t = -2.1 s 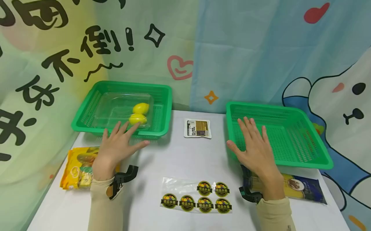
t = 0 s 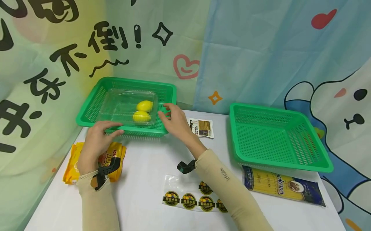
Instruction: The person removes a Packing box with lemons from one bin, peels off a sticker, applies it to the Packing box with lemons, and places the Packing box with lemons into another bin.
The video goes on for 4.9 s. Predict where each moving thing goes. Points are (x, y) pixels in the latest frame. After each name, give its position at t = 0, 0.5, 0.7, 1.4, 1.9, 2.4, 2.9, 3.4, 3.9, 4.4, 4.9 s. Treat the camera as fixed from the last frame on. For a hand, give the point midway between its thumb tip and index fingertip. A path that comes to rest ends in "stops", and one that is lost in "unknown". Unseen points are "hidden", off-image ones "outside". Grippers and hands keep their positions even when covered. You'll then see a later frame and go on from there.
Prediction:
clear plastic box with two lemons: (129, 108) (129, 108) (129, 108) (129, 107) (129, 107) (128, 106) (129, 106) (128, 105) (126, 103) (125, 100) (126, 97)
right hand: (166, 108) (160, 107) (159, 106) (156, 106) (156, 107) (157, 108) (157, 108) (157, 109) (157, 107) (157, 105) (159, 102)

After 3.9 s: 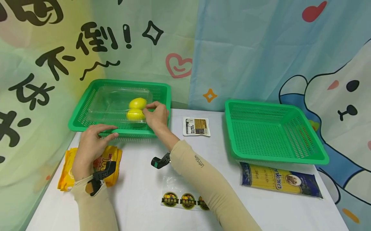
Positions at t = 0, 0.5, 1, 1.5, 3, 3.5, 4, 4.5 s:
clear plastic box with two lemons: (119, 105) (118, 102) (118, 99) (122, 99) (142, 104) (152, 108) (163, 117) (174, 124)
left hand: (125, 131) (124, 130) (125, 130) (124, 130) (116, 111) (117, 124) (122, 130) (122, 130)
right hand: (151, 108) (150, 105) (153, 103) (158, 103) (179, 110) (191, 117) (202, 125) (212, 132)

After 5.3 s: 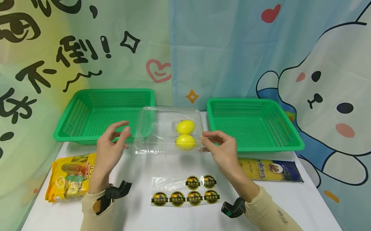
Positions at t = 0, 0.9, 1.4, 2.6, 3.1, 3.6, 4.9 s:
clear plastic box with two lemons: (169, 130) (180, 136) (182, 140) (184, 151) (184, 152) (185, 152) (183, 150)
left hand: (135, 125) (157, 140) (159, 144) (162, 153) (163, 155) (161, 155) (188, 183)
right hand: (206, 137) (215, 144) (216, 148) (217, 157) (215, 157) (215, 158) (198, 181)

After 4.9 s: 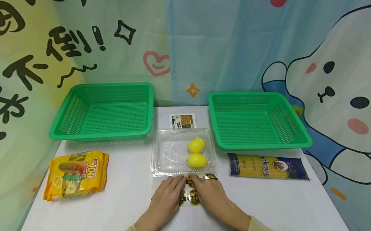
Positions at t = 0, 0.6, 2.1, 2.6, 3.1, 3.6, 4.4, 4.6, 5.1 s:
round black and gold sticker: (191, 182) (190, 182) (198, 177) (194, 160) (193, 147) (186, 146) (182, 145) stops
left hand: (189, 181) (187, 181) (173, 166) (170, 165) (172, 163) (184, 144) (179, 144) stops
right hand: (199, 180) (197, 177) (206, 174) (200, 153) (196, 140) (191, 137) stops

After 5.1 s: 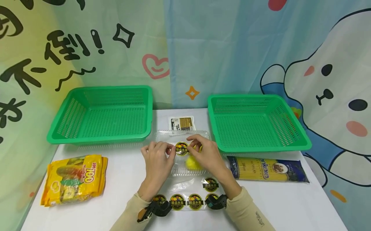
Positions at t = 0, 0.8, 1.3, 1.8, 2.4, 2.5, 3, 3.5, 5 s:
clear plastic box with two lemons: (181, 153) (181, 153) (181, 153) (181, 153) (183, 156) (183, 156) (181, 154) (181, 154) (192, 141)
round black and gold sticker: (181, 149) (181, 150) (181, 151) (182, 151) (182, 151) (182, 151) (179, 149) (180, 149) (190, 135)
left hand: (178, 147) (178, 149) (180, 147) (174, 154) (172, 164) (171, 165) (167, 166) (167, 166) (176, 154)
right hand: (192, 143) (191, 145) (191, 147) (217, 136) (240, 151) stops

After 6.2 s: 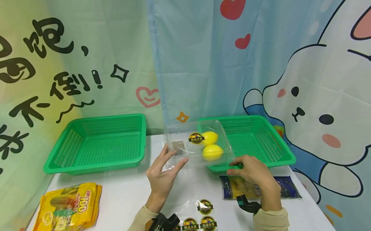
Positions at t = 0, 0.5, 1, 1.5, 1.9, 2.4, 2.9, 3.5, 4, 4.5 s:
clear plastic box with two lemons: (198, 144) (209, 137) (214, 136) (223, 134) (229, 134) (234, 134) (237, 135) (236, 139) stops
round black and gold sticker: (197, 139) (206, 132) (212, 130) (221, 129) (226, 127) (231, 128) (234, 130) (235, 134) (236, 137) (237, 139)
left hand: (186, 154) (197, 148) (203, 145) (212, 143) (218, 142) (224, 141) (228, 141) (230, 144) (231, 145) (232, 147)

